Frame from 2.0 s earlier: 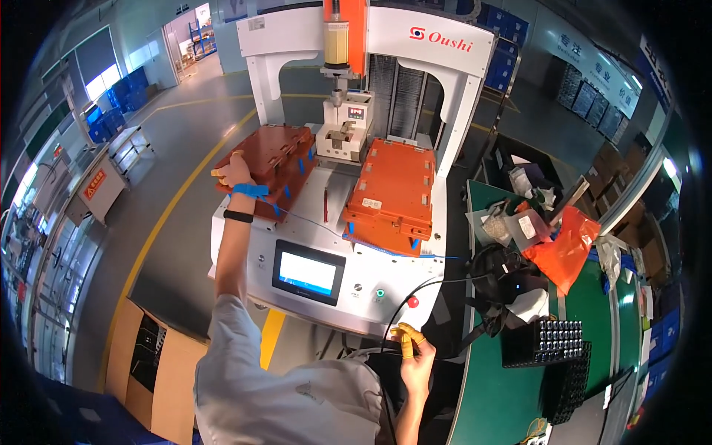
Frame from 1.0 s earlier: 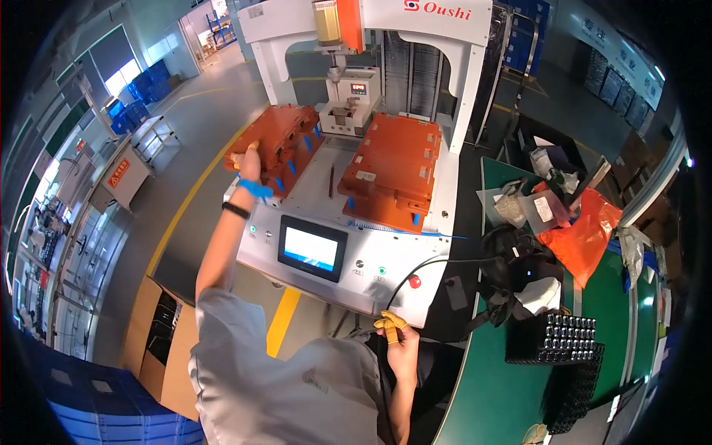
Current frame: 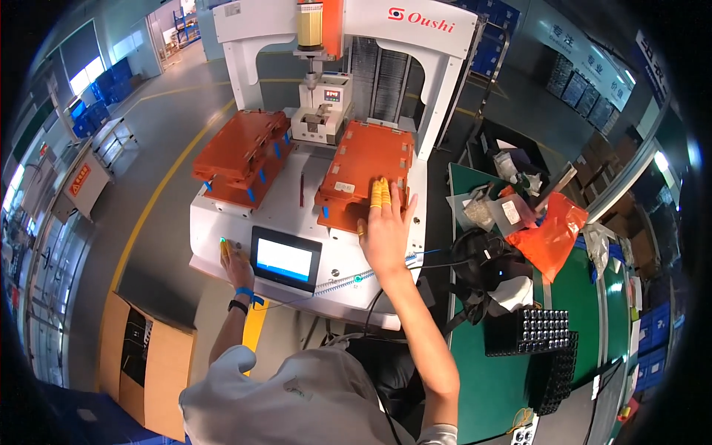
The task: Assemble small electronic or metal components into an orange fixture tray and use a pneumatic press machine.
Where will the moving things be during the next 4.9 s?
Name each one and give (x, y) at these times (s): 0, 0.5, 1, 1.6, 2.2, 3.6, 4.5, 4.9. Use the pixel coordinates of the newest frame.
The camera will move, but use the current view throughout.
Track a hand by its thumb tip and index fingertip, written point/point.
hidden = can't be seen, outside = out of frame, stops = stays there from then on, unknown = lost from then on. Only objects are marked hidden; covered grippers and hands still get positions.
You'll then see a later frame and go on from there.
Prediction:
orange hinged fixture tray: (367, 169) (366, 168) (353, 178) (378, 241) (464, 425) (493, 397) (519, 393) (519, 392)
left hand: (239, 253)/(225, 240) (243, 258)/(228, 242) (312, 243)/(326, 222) (302, 276)/(322, 251) (374, 369)/(401, 370) (432, 382)/(446, 365) stops
right hand: (367, 215)/(379, 192) (369, 198)/(370, 170) (360, 222)/(359, 193) (344, 317)/(345, 280) (405, 432)/(416, 427) (434, 404)/(468, 392) (592, 399)/(589, 402) (572, 412)/(578, 419)

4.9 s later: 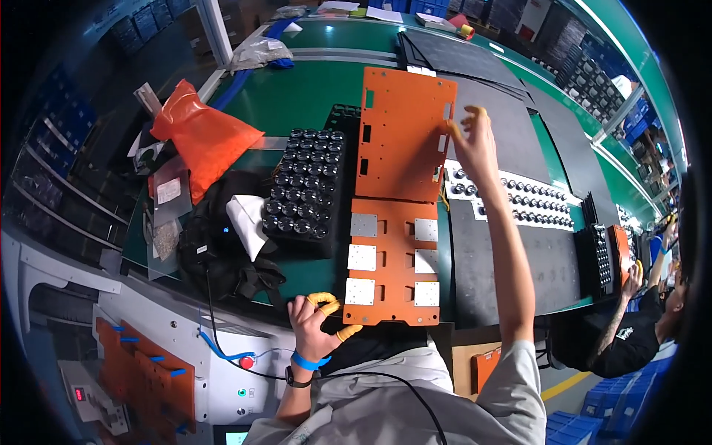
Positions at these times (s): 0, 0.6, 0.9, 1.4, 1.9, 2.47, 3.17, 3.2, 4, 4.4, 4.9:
square metal plate with black lens: (426, 229) (438, 224) (475, 237) (474, 244) (471, 215) stops
square metal plate with black lens: (426, 261) (426, 261) (426, 261) (426, 261) (426, 261) (426, 261) (450, 237) (463, 227) (467, 231) (460, 211) (461, 208)
left hand: (361, 325)/(338, 307) (361, 326)/(337, 309) (360, 327)/(336, 310) (359, 328)/(332, 312) (361, 328)/(330, 311) (363, 327)/(331, 311) (342, 306)/(335, 301) (342, 306)/(335, 301) (338, 301)/(336, 293) (337, 301)/(336, 294) (350, 288)/(339, 273)
right hand: (453, 123)/(467, 112) (446, 222)/(449, 229) (489, 242)/(487, 235) (478, 250)/(484, 236) (476, 221)/(480, 207) (476, 216)/(481, 202) (461, 246)/(465, 243) (467, 242)/(471, 240) (473, 240)/(475, 223) (465, 218)/(468, 202) (440, 261)/(451, 267)

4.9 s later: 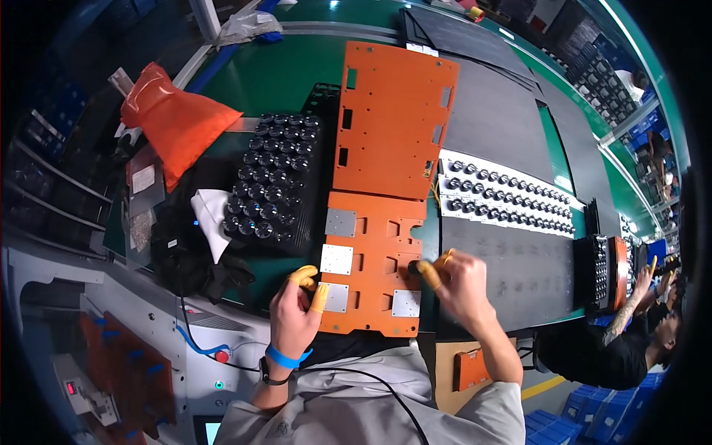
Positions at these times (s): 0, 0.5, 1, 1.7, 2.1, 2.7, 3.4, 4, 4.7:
square metal plate with black lens: (406, 303) (405, 303) (480, 276) (519, 281) (563, 259) (569, 249) (579, 245) stops
square metal plate with black lens: (337, 259) (336, 259) (342, 260) (403, 282) (405, 284) (401, 285) (413, 281) (436, 288) (561, 261)
square metal plate with black lens: (335, 297) (335, 297) (335, 297) (347, 316) (343, 316) (342, 319) (354, 319) (390, 329) (356, 315)
left hand: (323, 289)/(312, 272) (325, 271)/(314, 267) (322, 262)/(315, 261) (361, 285)/(380, 283) (365, 281)/(378, 286) (363, 281)/(375, 287) (377, 286)/(388, 293) (405, 301)/(424, 299) (376, 273)/(397, 273)
right hand: (424, 265)/(437, 271) (413, 300)/(422, 302) (485, 285)/(489, 284) (518, 289)/(529, 281) (563, 261)/(568, 256) (571, 246)/(576, 243) (548, 251)/(555, 241) (428, 301)/(442, 282) (559, 264)/(568, 256)

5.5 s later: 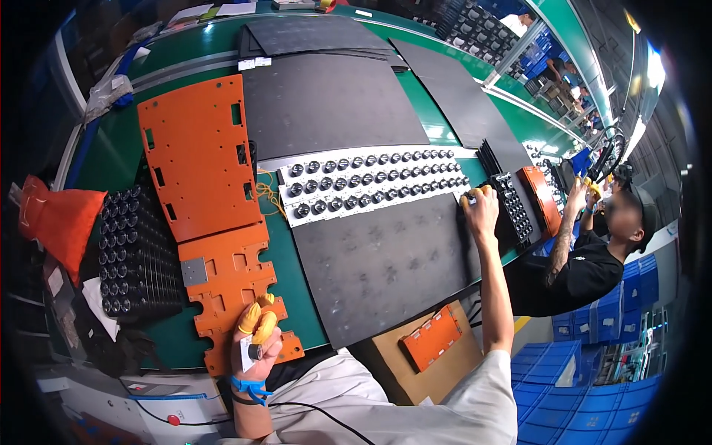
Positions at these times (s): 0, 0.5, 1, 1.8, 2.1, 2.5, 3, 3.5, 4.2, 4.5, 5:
square metal plate with black lens: (468, 198) (467, 198) (449, 208) hidden hidden hidden hidden hidden hidden hidden hidden
square metal plate with black lens: (250, 352) (249, 355) (283, 333) (459, 202) (455, 202) (456, 200) (455, 199) hidden hidden hidden hidden
left hand: (245, 308)/(257, 318) (245, 309)/(259, 312) (275, 299)/(292, 292) (235, 306)/(232, 292) (233, 308)/(231, 291) (229, 310)/(226, 290) (213, 307)/(209, 289) (196, 298)/(182, 280) (206, 273)/(183, 273) stops
right hand: (465, 198)/(472, 192) (461, 196)/(469, 187) (298, 343)/(293, 312) (463, 205)/(466, 195) (459, 204)/(461, 194) (460, 201)/(462, 192) (456, 199)/(462, 188) (451, 203)/(454, 197) (450, 205)/(451, 202) stops

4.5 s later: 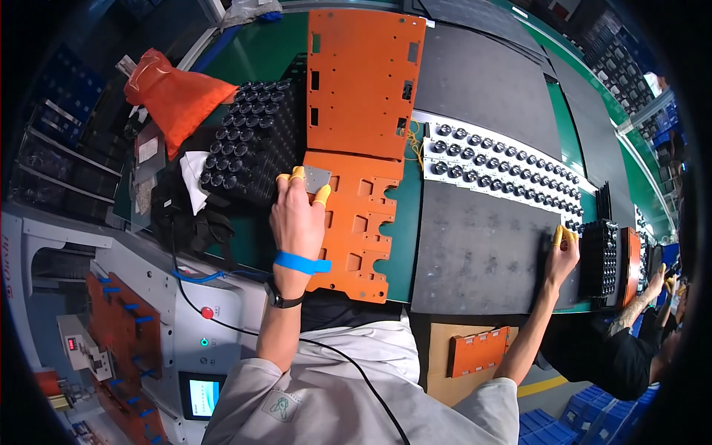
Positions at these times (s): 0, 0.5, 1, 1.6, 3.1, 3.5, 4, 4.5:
square metal plate with black lens: (317, 179) (316, 179) (315, 181) (313, 172) (560, 226) stops
left hand: (321, 190)/(300, 177) (321, 190)/(301, 180) (323, 185)/(301, 177) (324, 186)/(303, 162) (378, 247)/(385, 227) (381, 251)/(388, 230) (388, 268)/(393, 242) (392, 248)/(398, 223)
right hand: (560, 227)/(561, 227) (559, 227)/(560, 228) (558, 228)/(559, 230) (560, 229)/(561, 229) (562, 229)/(569, 222) (560, 227)/(569, 219) (554, 228)/(558, 216) (477, 196)/(473, 182)

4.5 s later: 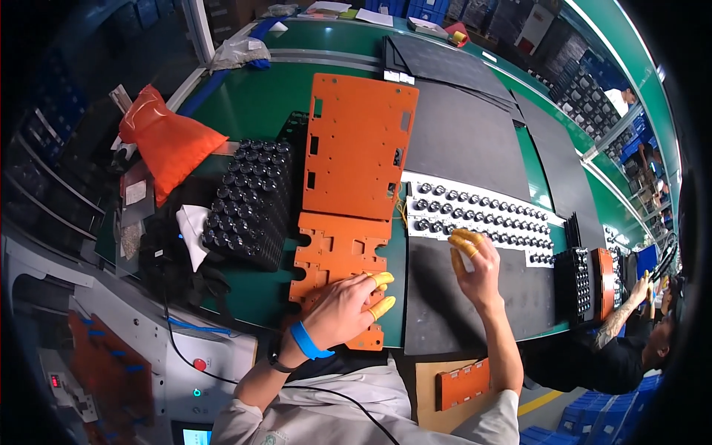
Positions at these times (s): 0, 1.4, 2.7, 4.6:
bunch of small white plates: (399, 78) (408, 98) (420, 137) (421, 152)
left hand: (385, 301)/(389, 278) (349, 285)/(366, 281) (331, 272)/(351, 270) (332, 273)/(353, 268)
right hand: (457, 248)/(453, 236) (394, 121)/(400, 104) (426, 138)/(422, 133) (422, 160)/(421, 141)

